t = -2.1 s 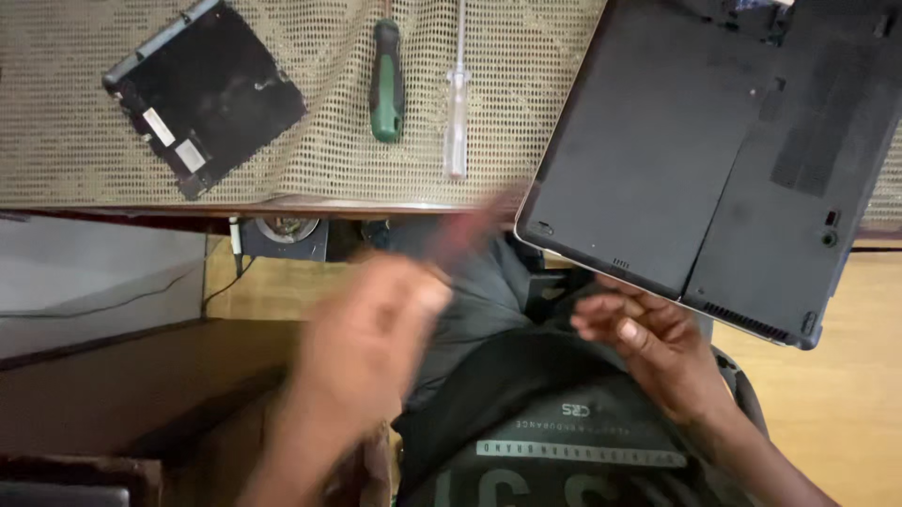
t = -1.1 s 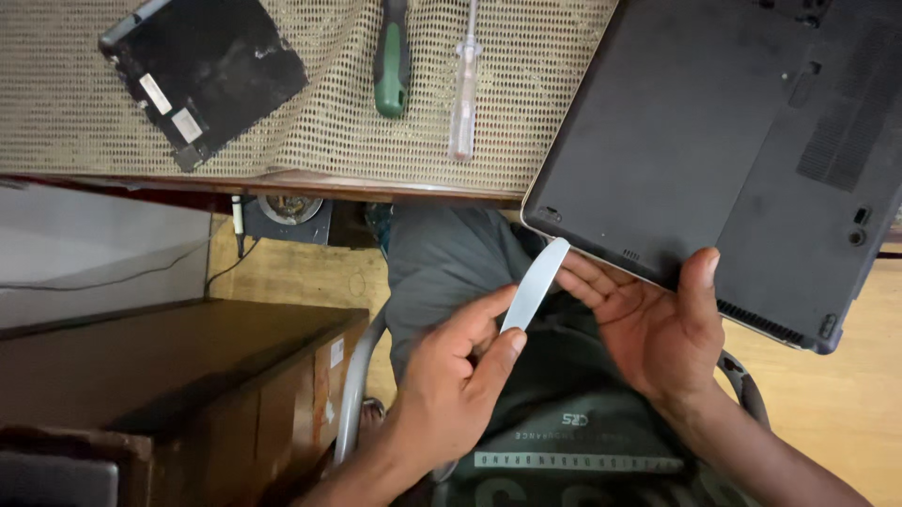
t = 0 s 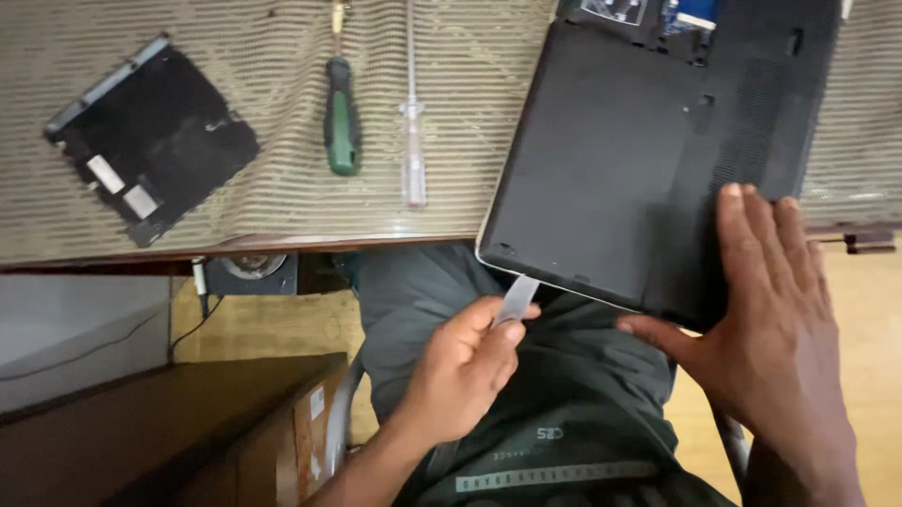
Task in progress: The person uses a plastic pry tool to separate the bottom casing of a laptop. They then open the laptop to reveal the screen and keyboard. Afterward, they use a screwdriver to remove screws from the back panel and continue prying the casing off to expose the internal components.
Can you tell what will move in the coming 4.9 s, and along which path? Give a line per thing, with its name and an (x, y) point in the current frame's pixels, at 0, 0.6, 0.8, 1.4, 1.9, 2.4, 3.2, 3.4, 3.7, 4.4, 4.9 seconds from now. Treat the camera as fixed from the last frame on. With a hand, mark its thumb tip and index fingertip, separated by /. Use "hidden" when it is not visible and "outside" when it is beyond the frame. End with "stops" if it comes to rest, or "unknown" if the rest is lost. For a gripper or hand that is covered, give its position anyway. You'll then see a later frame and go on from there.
black and silver laptop: (669, 120) (676, 133) (675, 127) (680, 125) (678, 121) (678, 120) (686, 110) (693, 110) (678, 111) (675, 134) (701, 128)
silver butter knife pry tool: (490, 341) (501, 341) (509, 371) (531, 362) (534, 356) (530, 358) (509, 342) (501, 368) (567, 361) (645, 372) (665, 388)
left hand: (517, 333)/(537, 323) (527, 326)/(551, 327) (538, 336)/(572, 339) (564, 337)/(599, 355) (566, 335)/(603, 357) (576, 333)/(593, 357) (555, 322)/(561, 324) (547, 344)/(559, 365) (648, 378)/(635, 303) (739, 373)/(810, 348) (744, 363)/(774, 335)
right hand: (632, 340)/(730, 202) (653, 328)/(719, 227) (652, 327)/(722, 229) (639, 331)/(719, 233) (628, 323)/(695, 246) (627, 325)/(694, 245) (633, 321)/(692, 257) (688, 327)/(830, 250) (777, 316)/(792, 249) (746, 266)/(704, 242) (698, 256)/(736, 198)

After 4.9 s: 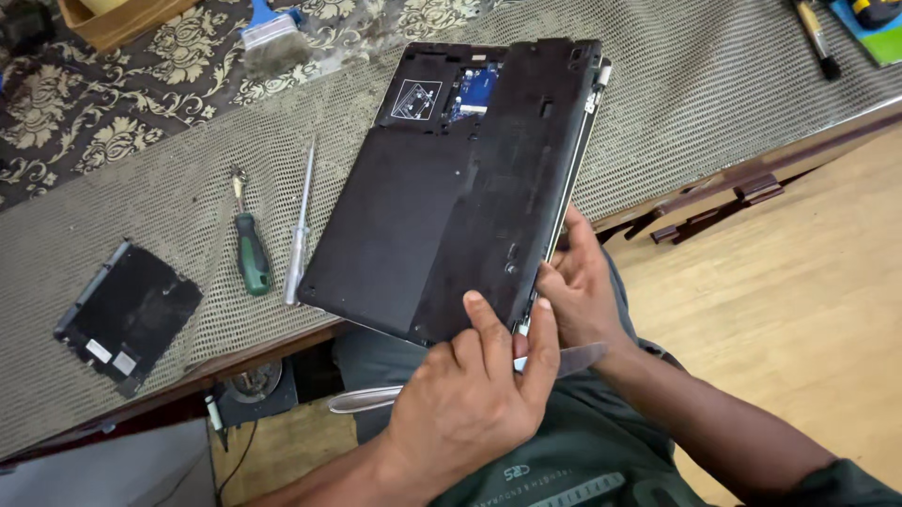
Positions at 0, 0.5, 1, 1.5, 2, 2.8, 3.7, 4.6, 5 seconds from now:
black and silver laptop: (458, 186) (458, 192) (460, 197) (503, 178) (522, 174) (525, 183) (556, 155) (561, 149) (572, 155)
silver butter knife pry tool: (472, 380) (479, 384) (317, 263) (298, 252) (443, 314) (338, 152) (408, 281) (416, 284) (407, 184)
left hand: (525, 342)/(538, 314) (520, 351)/(528, 336) (328, 262)/(303, 231) (310, 242)/(286, 243) (466, 311)/(421, 268) (344, 169)/(333, 136) (418, 286)/(403, 289) (431, 272)/(401, 241) (426, 188)/(399, 181)
right hand: (531, 267)/(540, 215) (527, 266)/(543, 205) (545, 284)/(567, 226) (616, 281)/(636, 226) (676, 281)/(680, 237) (584, 360)/(608, 295) (719, 252)/(770, 194) (713, 255)/(735, 214) (703, 221)/(747, 173)

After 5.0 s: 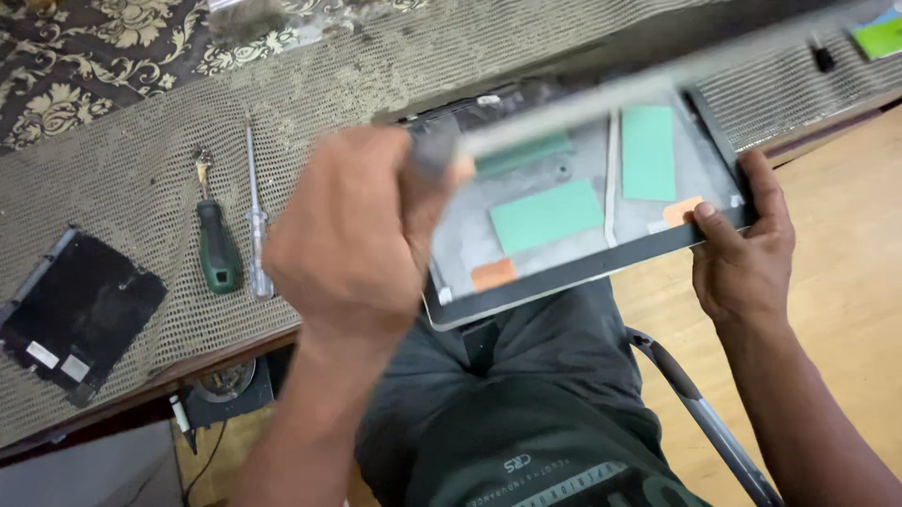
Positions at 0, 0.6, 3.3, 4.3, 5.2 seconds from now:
black and silver laptop: (585, 141) (509, 116) (482, 88) stops
silver butter knife pry tool: (423, 169) (209, 98) (261, 108) (265, 117) (268, 113)
left hand: (449, 174)/(410, 166) outside (286, 66)/(267, 74) (307, 82)/(272, 73) (291, 70)/(279, 64)
right hand: (703, 213)/(746, 165) (694, 235)/(763, 181) outside (606, 95)/(620, 88) outside

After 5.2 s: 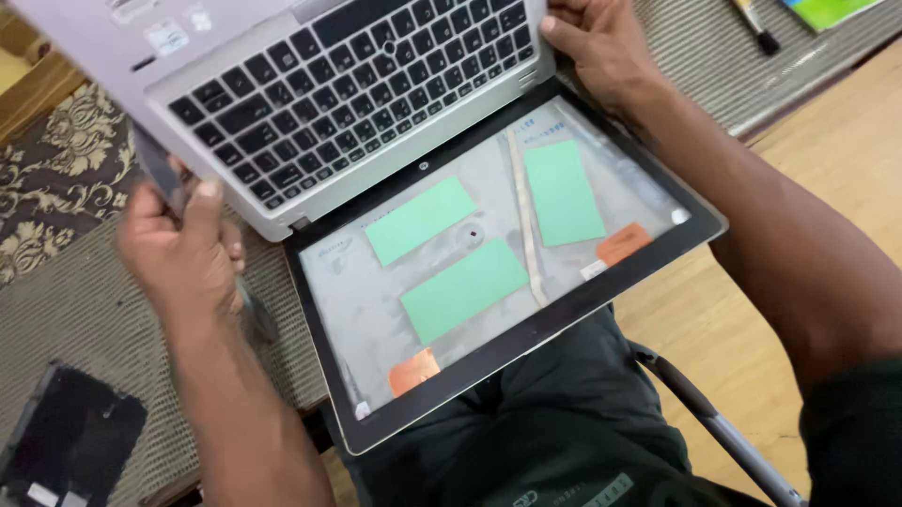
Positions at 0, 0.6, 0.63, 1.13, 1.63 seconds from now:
left hand: (218, 185)/(205, 182) (220, 197)/(199, 155) (220, 198)/(198, 154) stops
right hand: (538, 29)/(521, 11) (575, 15)/(601, 32) (570, 12)/(595, 27) (572, 17)/(570, 35) (576, 8)/(584, 16)

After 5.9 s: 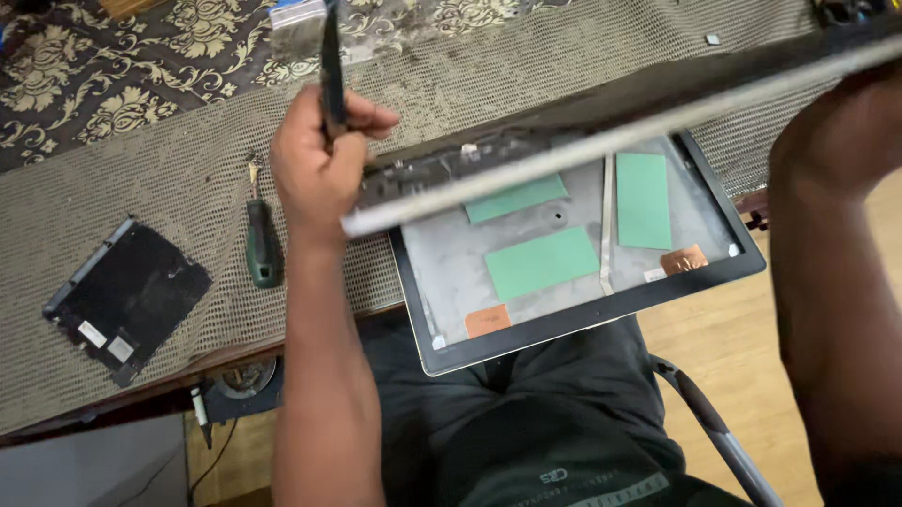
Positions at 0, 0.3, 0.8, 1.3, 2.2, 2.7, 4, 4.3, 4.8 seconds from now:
black and silver laptop: (578, 162) (599, 214) (573, 215) (532, 207) (525, 223) stops
silver butter knife pry tool: (334, 113) (403, 179) (399, 321) (387, 341) (395, 273) (436, 232) (406, 253) (406, 245) (422, 245)
left hand: (354, 145)/(368, 120) (383, 211)/(404, 187) (437, 345)/(383, 292) (419, 345)/(356, 288) (422, 276)/(446, 235) (420, 287)/(454, 215) (437, 241)/(461, 200) (436, 244)/(466, 199) (459, 257)/(479, 221)

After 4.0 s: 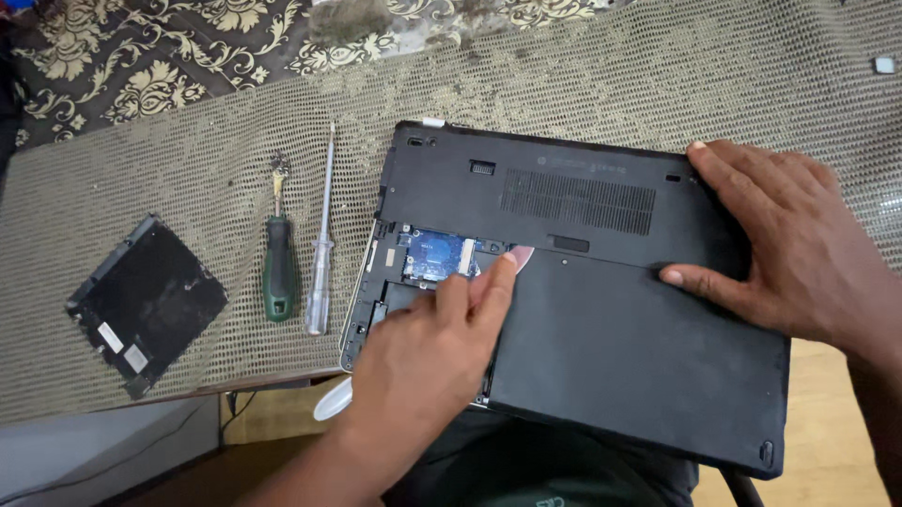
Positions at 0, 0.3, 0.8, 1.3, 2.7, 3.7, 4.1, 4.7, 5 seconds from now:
silver butter knife pry tool: (430, 331) (431, 324) (449, 331) (458, 322) (363, 246) stops
clear-handled screwdriver: (324, 234) (324, 234) (324, 234) (324, 234) (490, 289) (737, 43) (776, 88) hidden hidden
green-handled screwdriver: (279, 237) (279, 237) (279, 237) (279, 237) (279, 237) (267, 243) (450, 283) (512, 153) (526, 166)
left hand: (470, 307)/(505, 263) (468, 310)/(511, 263) (493, 333)/(524, 288) (505, 331)/(543, 282) (448, 358)/(463, 311) (284, 287)/(258, 240) (439, 302)/(427, 267) (555, 107)/(523, 116) (575, 128)/(541, 132)
right hand: (674, 290)/(692, 158) (674, 283)/(691, 158) (674, 287)/(689, 162) (680, 290)/(680, 180) (621, 241)/(602, 208) (846, 98)/(839, 90) (638, 260)/(605, 228) (568, 272)/(548, 243) (568, 268)/(554, 249)

